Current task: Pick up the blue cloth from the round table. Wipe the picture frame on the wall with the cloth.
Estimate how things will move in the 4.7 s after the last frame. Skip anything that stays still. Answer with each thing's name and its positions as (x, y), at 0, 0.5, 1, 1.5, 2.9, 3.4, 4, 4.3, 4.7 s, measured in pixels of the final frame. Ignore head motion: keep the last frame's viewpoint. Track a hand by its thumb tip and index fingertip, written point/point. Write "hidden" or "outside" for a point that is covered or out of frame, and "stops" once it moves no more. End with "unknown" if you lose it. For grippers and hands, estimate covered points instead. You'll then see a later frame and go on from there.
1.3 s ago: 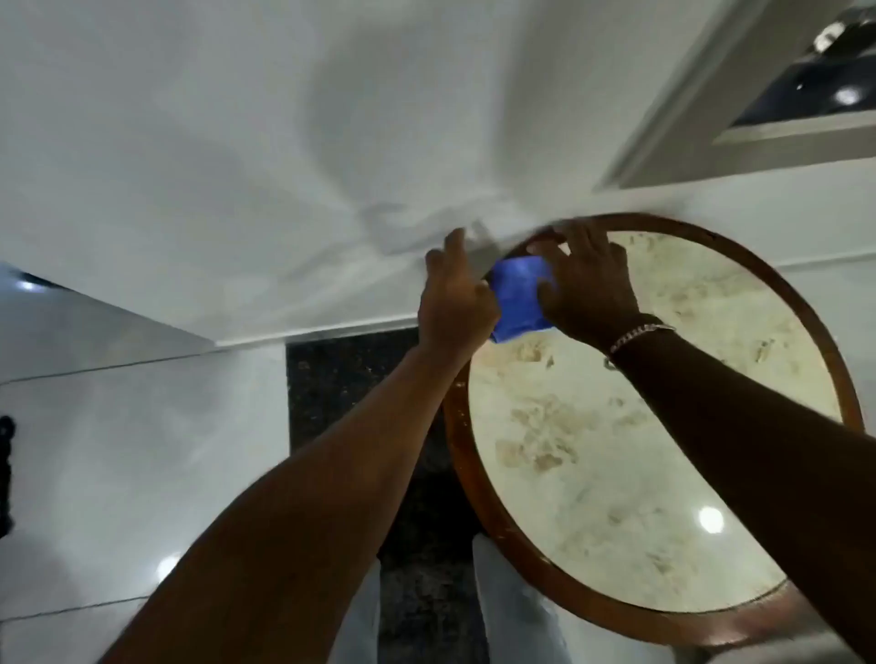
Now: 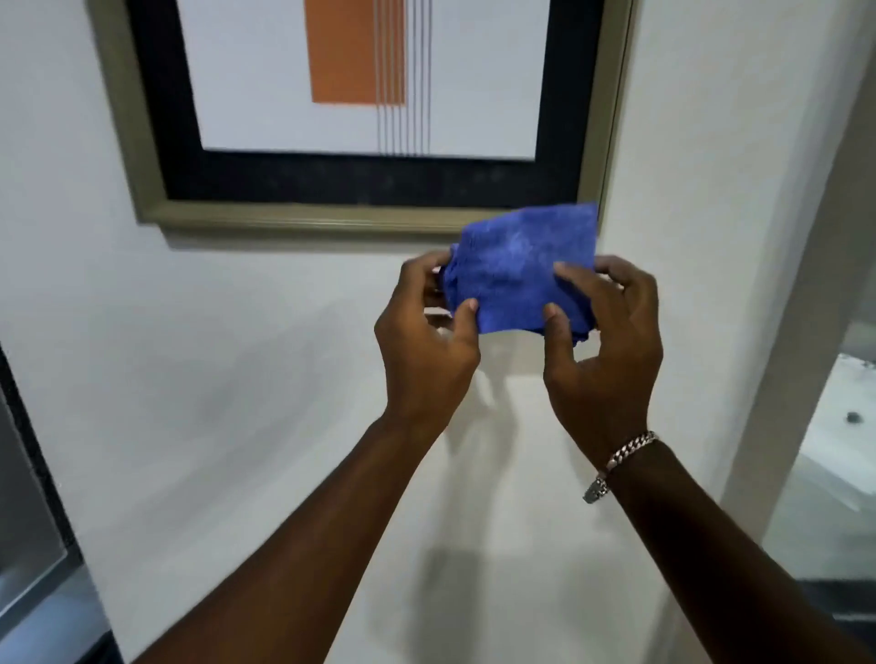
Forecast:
blue cloth: (523, 271) (514, 193) (498, 199) (466, 204) (430, 199) (417, 190) (381, 187) (347, 184) (310, 200)
left hand: (473, 294)/(448, 254) (421, 131)/(415, 121) (368, 82)/outside (356, 88)/outside (339, 83)/outside (338, 86)/outside (306, 84)/outside (298, 74)/outside (292, 73)/outside
right hand: (560, 298)/(571, 261) (484, 237)/(496, 184) (439, 226)/(479, 186) (419, 241)/(452, 196) (414, 202)/(425, 214) (381, 204)/(397, 198) (337, 193)/(359, 185) (308, 187)/(332, 175) (279, 211)/(295, 196)

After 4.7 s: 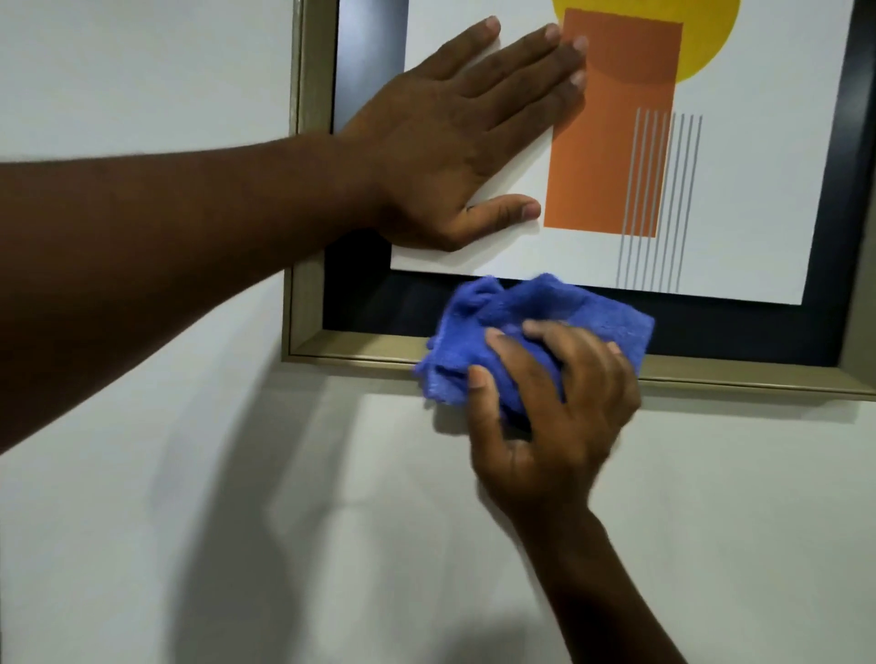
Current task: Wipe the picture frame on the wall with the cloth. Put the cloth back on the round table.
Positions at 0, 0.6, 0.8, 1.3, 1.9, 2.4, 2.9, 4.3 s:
blue cloth: (534, 345) (507, 343) (595, 346) (566, 337) (622, 332) (458, 327) (647, 349) outside
left hand: (538, 193)/(576, 58) (530, 194)/(556, 56) (530, 193)/(558, 55) (524, 180)/(558, 47) (524, 179)/(557, 52) (522, 174)/(556, 59) (523, 250)/(518, 134) outside
right hand: (492, 357)/(503, 335) (461, 343)/(477, 333) (552, 334)/(563, 330) (519, 320)/(523, 325) (574, 329)/(584, 320) (399, 373)/(424, 324) (591, 386)/(595, 343) outside

